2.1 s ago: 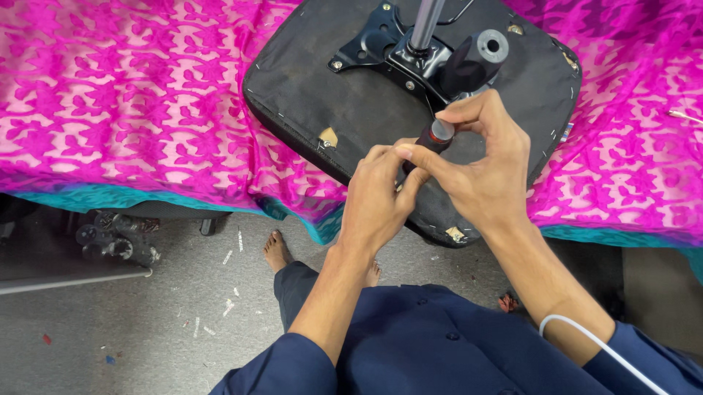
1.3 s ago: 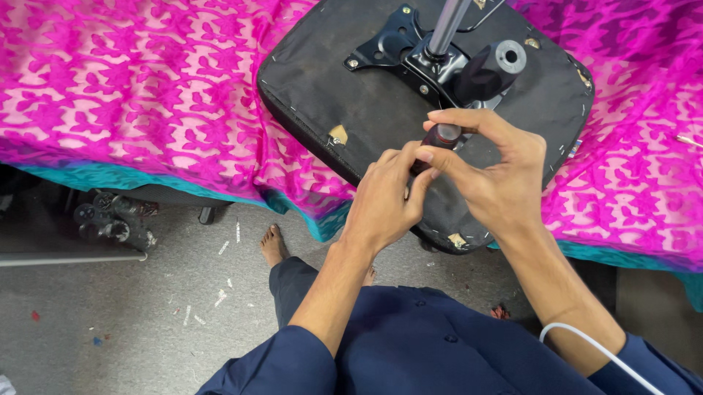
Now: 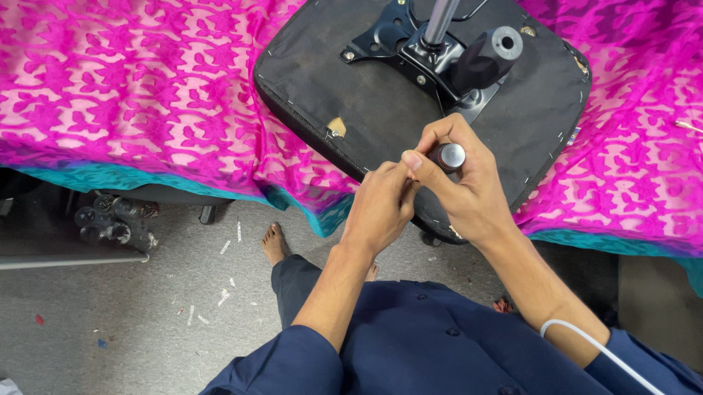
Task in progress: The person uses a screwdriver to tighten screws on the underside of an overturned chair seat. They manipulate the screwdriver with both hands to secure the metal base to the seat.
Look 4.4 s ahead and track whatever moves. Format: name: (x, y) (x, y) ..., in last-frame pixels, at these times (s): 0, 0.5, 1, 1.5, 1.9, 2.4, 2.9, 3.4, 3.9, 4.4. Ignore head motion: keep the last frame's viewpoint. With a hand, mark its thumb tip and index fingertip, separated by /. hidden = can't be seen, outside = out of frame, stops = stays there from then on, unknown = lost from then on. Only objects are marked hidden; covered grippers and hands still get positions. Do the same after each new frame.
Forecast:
red and black screwdriver: (444, 160) (445, 159) (444, 161) (443, 161) (447, 148) (432, 149) (453, 152) (447, 138) (448, 145) (437, 140)
left hand: (418, 182)/(419, 173) (419, 184)/(418, 174) (423, 181)/(416, 176) (427, 182)/(414, 178) (439, 178)/(428, 154) (430, 174)/(421, 149) (442, 172)/(434, 145) (438, 165)/(434, 138) (439, 169)/(434, 144) (468, 209)/(437, 133)
right hand: (409, 156)/(423, 153) (411, 156)/(424, 153) (408, 159)/(422, 155) (408, 161)/(422, 157) (421, 146)/(432, 136) (411, 157)/(425, 134) (419, 153)/(445, 128) (427, 145)/(446, 115) (429, 155)/(435, 122) (424, 153)/(428, 119)

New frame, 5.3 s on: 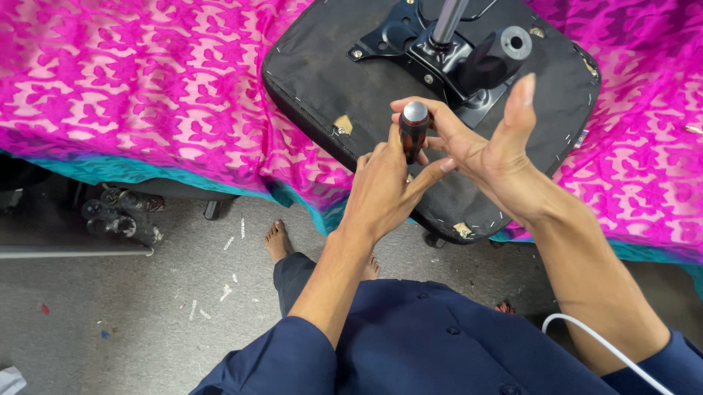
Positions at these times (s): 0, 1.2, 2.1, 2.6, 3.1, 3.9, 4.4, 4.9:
red and black screwdriver: (412, 135) (437, 127) (446, 128) (450, 126) (442, 126) stops
left hand: (458, 168)/(417, 137) (438, 155)/(422, 130) (485, 131)/(455, 105) (479, 134)/(464, 102) (483, 131)/(459, 105) stops
right hand: (538, 85)/(392, 115) (421, 139)/(450, 120) (423, 143)/(437, 128) (434, 152)/(423, 147) (430, 151)/(420, 143) (431, 150)/(424, 147) stops

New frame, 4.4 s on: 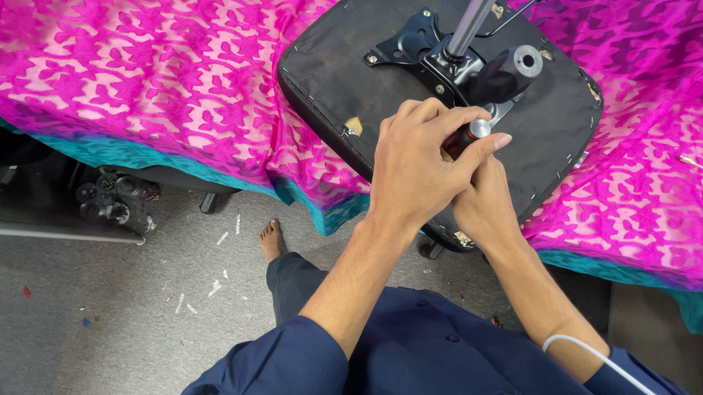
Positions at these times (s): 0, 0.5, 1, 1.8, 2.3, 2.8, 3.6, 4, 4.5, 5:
red and black screwdriver: (462, 138) (463, 137) (462, 138) (461, 139) (477, 132) (466, 151) (475, 151) (476, 164) stops
left hand: (504, 144)/(482, 118) (506, 144)/(481, 117) (504, 145)/(482, 118) (501, 146)/(481, 117) (479, 138)/(498, 114) (498, 155)/(506, 124) (415, 142)/(420, 124) (408, 188)/(423, 179) (412, 193)/(419, 179) (413, 191)/(416, 177)
right hand: (447, 158)/(440, 155) (447, 157)/(439, 157) (444, 154)/(438, 153) (447, 156)/(438, 158) (450, 161)/(448, 149) (447, 165)/(455, 155) (442, 167)/(456, 150) (439, 173)/(461, 161) (437, 171)/(456, 164) (436, 172)/(455, 165)

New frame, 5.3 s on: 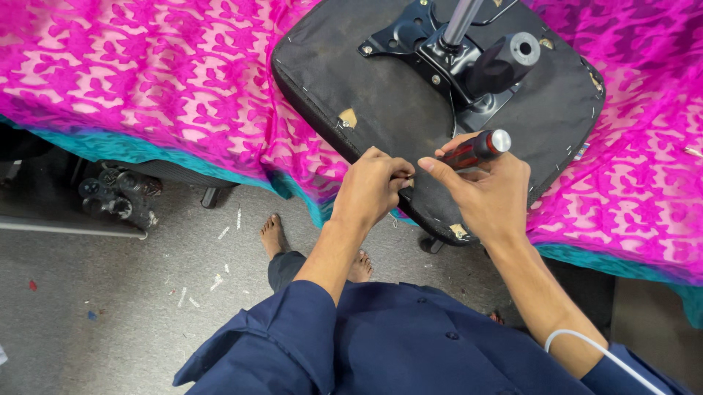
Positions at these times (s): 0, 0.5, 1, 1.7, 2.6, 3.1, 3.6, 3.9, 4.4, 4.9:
red and black screwdriver: (464, 155) (464, 154) (466, 156) (478, 150) (416, 96) (406, 86) (421, 82) (405, 85) (395, 84) (392, 90)
left hand: (410, 181)/(412, 169) (409, 182)/(411, 170) (407, 182)/(411, 170) (404, 185)/(412, 166) (344, 148)/(337, 118) (337, 155)/(341, 117) (335, 155)/(345, 123) (351, 131)/(349, 113) (369, 116)/(364, 110) (369, 118)/(365, 112)
right hand: (426, 161)/(444, 152) (427, 162)/(444, 152) (428, 162)/(445, 153) (438, 154)/(463, 134) (397, 96)/(415, 83) (382, 91)/(400, 77) (402, 83)/(416, 72) (384, 91)/(401, 80) (368, 94)/(387, 66) (377, 91)/(379, 71)

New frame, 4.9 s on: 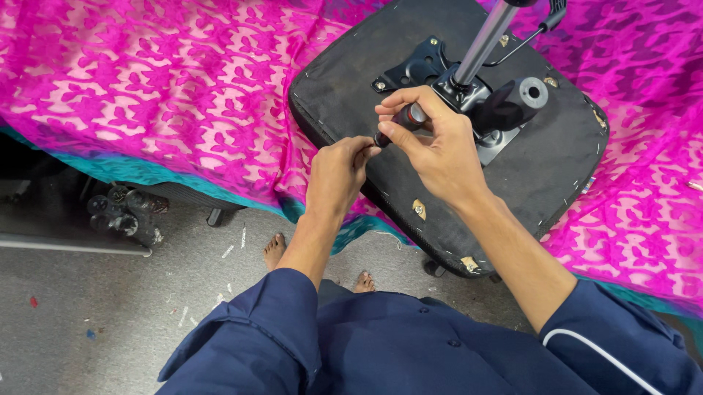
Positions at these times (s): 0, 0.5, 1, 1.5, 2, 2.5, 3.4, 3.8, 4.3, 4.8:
red and black screwdriver: (399, 124) (395, 121) (396, 119) (401, 126) (397, 124) (386, 119) (393, 105) (375, 103) (388, 115) (379, 109)
left hand: (376, 146)/(372, 140) (373, 146)/(371, 138) (373, 148)/(371, 139) (365, 158)/(366, 148) (365, 158)/(366, 148) stops
right hand: (385, 124)/(387, 106) (381, 121)/(386, 102) (386, 119)/(388, 96) (377, 122)/(402, 121) (363, 106)/(379, 111) (380, 101)/(375, 82) (363, 84)/(380, 84) (362, 97)/(362, 90) (361, 101)/(380, 97) (370, 101)/(366, 80)

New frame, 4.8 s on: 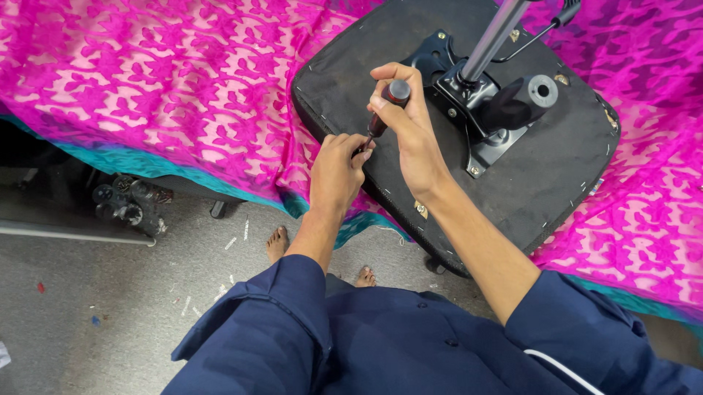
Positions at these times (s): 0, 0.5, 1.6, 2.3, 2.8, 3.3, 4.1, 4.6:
red and black screwdriver: (388, 108) (392, 119) (389, 110) (393, 106) (381, 121) (388, 106) (395, 116) (378, 118)
right hand: (378, 99)/(375, 78) (360, 110)/(393, 106) (368, 114)/(378, 105) (379, 109)/(379, 85) (344, 129)/(375, 117) (359, 117)/(371, 95) (365, 124)/(380, 120) (369, 139)/(375, 83)

